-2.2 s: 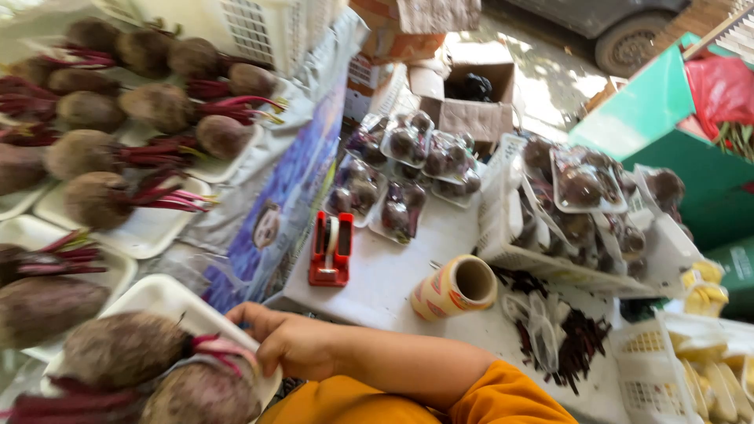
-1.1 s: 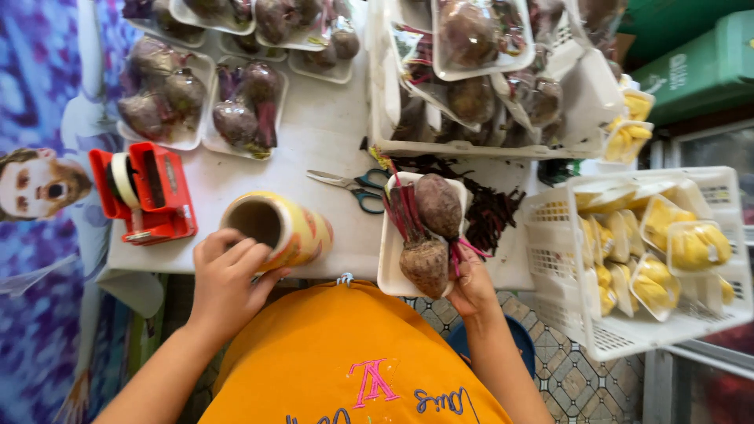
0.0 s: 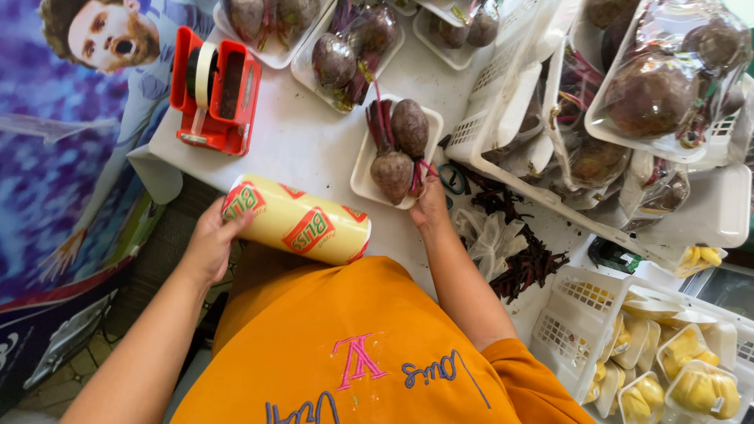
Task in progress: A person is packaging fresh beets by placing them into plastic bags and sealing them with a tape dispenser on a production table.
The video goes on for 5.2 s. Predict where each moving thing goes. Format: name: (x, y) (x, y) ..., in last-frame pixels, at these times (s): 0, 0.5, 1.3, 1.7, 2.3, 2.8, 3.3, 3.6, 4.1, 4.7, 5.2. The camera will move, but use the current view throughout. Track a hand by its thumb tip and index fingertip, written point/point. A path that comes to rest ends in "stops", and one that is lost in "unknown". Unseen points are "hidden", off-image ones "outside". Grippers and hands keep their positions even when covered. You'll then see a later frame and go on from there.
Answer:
yellow cling film roll: (297, 220) (299, 213) (336, 235) (345, 231) (347, 235) (349, 231) (344, 235) (346, 235) (343, 238) (345, 235) (355, 232)
left hand: (255, 210)/(249, 195) (263, 199)/(256, 192) (297, 255)/(298, 233) (309, 240)/(307, 223) (312, 245)/(309, 225) (303, 246)/(303, 204) (303, 229)/(300, 217) (297, 228)/(294, 229) (302, 220)/(295, 219) (314, 229)/(311, 220) (314, 217)/(310, 211)
right hand: (411, 167)/(416, 154) (427, 189)/(439, 163) (390, 260)/(395, 247) (400, 263)/(432, 241) (312, 212)/(323, 212) (314, 219)/(328, 213) (314, 223)/(323, 222) (322, 222)/(327, 222) (337, 226)/(340, 219) (327, 234)/(334, 225) (334, 228)/(334, 219)

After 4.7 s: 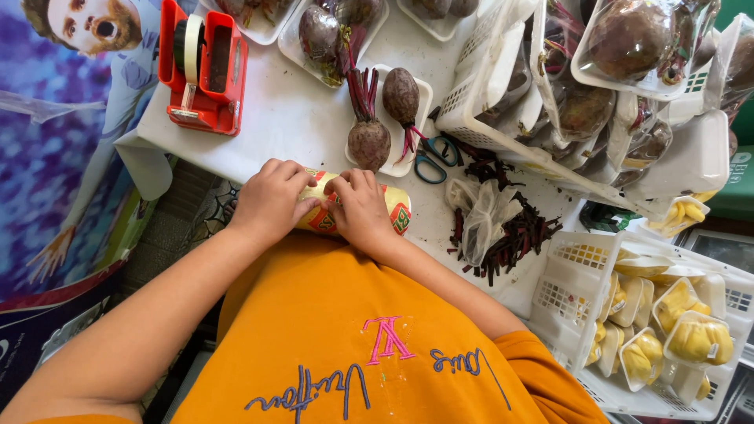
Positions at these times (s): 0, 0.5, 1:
left hand: (312, 202)/(308, 192) (311, 189)/(307, 183) (309, 178)/(310, 180)
right hand: (325, 205)/(332, 196) (332, 199)/(332, 190) (350, 207)/(347, 203)

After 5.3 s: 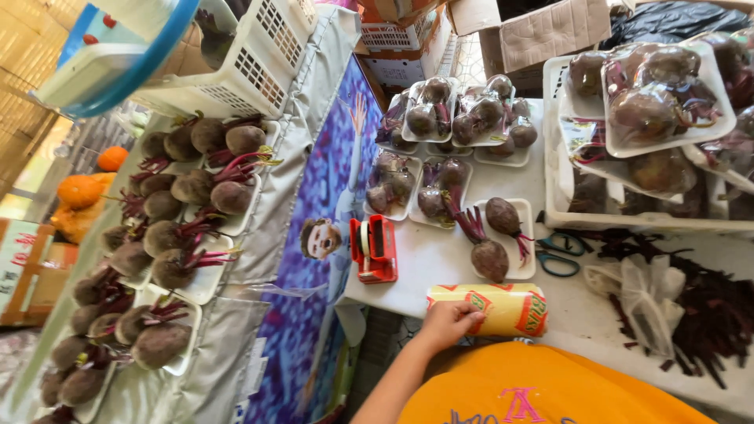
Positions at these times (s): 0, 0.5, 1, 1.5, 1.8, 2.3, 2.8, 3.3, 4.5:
white foam tray with two beets: (503, 239) (503, 239) (503, 239) (503, 239) (503, 239) (501, 231) (501, 232) (500, 234) (491, 227)
left hand: (476, 315)/(478, 314) (477, 316)/(478, 317) (479, 311)/(482, 309) (481, 313)/(486, 314) (481, 316)/(485, 320) (486, 330)/(490, 340) (486, 331)/(489, 340) (484, 327)/(478, 332) (484, 326)/(480, 333)

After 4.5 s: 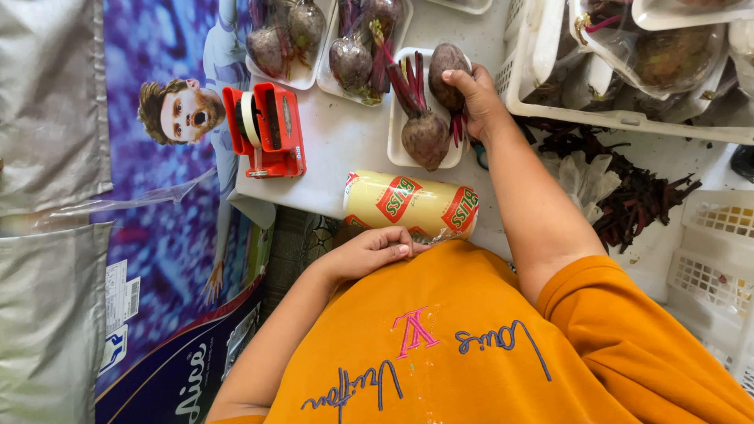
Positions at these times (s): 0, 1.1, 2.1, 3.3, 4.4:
white foam tray with two beets: (429, 108) (410, 164) (409, 199) (402, 205) (423, 202)
left hand: (408, 248)/(403, 256) (453, 374)/(441, 372) (421, 53)/(418, 65) (395, 29)/(400, 35) (420, 134)/(420, 135)
right hand: (447, 74)/(456, 65) (427, 128)/(441, 112) (421, 177)/(433, 128) (445, 153)/(438, 133) (486, 150)/(485, 160)

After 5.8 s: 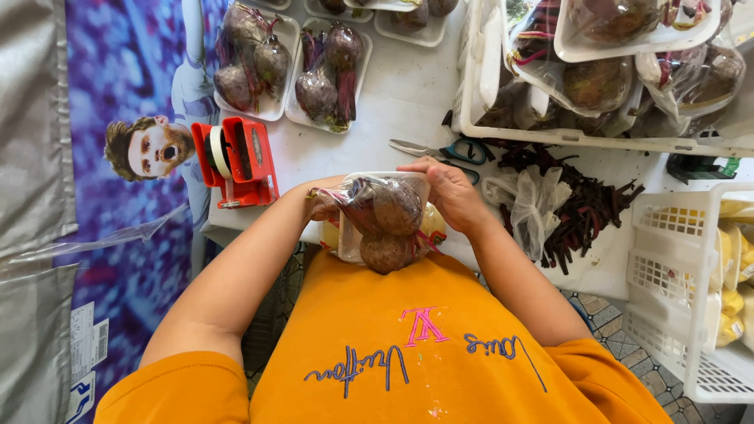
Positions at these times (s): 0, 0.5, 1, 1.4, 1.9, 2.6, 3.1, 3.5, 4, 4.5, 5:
white foam tray with two beets: (383, 220) (384, 222) (380, 220) (380, 209) (366, 166) (382, 153) (359, 163) (371, 196) (386, 244) (373, 249) (378, 262)
yellow cling film roll: (383, 226) (383, 226) (383, 226) (383, 211) (385, 193) (370, 213) (370, 190) (385, 185) (365, 191) stops
left hand: (374, 213)/(382, 187) (337, 206)/(361, 196) (337, 197)/(366, 200) (326, 185)/(351, 186) (312, 159)/(338, 162) (315, 133)/(341, 135) (303, 147)/(331, 150) (317, 176)/(344, 175) (336, 222)/(360, 218) (323, 234)/(348, 229) (335, 239)/(360, 235)
right hand: (431, 168)/(407, 161) (422, 167)/(404, 173) (436, 169)/(434, 179) (424, 184)/(425, 176) (430, 166)/(436, 153) (399, 192)/(391, 185) (426, 179)/(423, 173) (417, 168)/(420, 161) (406, 162)/(416, 153) (422, 159)/(423, 151) (425, 165)/(429, 146)

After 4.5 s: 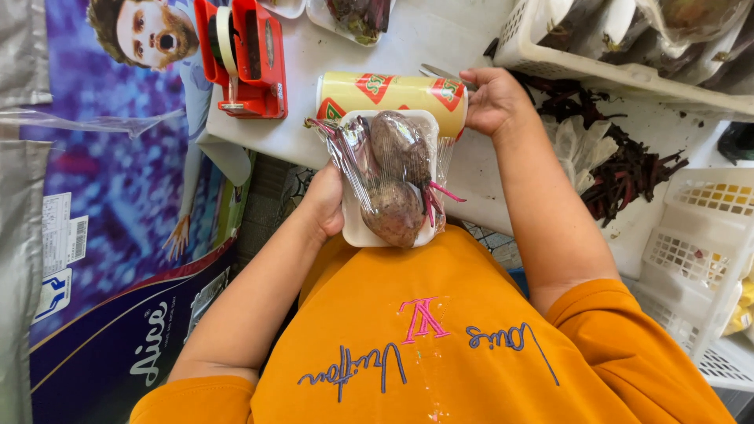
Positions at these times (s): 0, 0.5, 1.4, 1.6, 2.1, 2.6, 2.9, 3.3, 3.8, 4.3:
white foam tray with two beets: (389, 179) (392, 195) (394, 190) (398, 192) (393, 189) (394, 193) (391, 193) (388, 181) (383, 175) (379, 173)
teal-handled scissors: (457, 79) (457, 79) (457, 79) (457, 79) (457, 79) (457, 79) (457, 79) (502, 80) (575, 145) (630, 105)
left hand: (337, 152)/(365, 154) (350, 160)/(376, 163) (348, 159)/(375, 160) (347, 158)/(375, 158) (317, 180)/(297, 157) (385, 171)/(390, 152) (381, 168)/(391, 158) (373, 156)/(391, 151) (366, 144)/(387, 138) (363, 141)/(382, 135)
right hand: (461, 84)/(463, 77) (464, 90)/(471, 70) (417, 116)/(393, 130) (417, 122)/(400, 132) (417, 128)/(403, 134) (425, 133)/(417, 149) (459, 138)/(460, 103) (487, 106)/(494, 84) (534, 181)/(537, 137) (483, 135)/(468, 111)

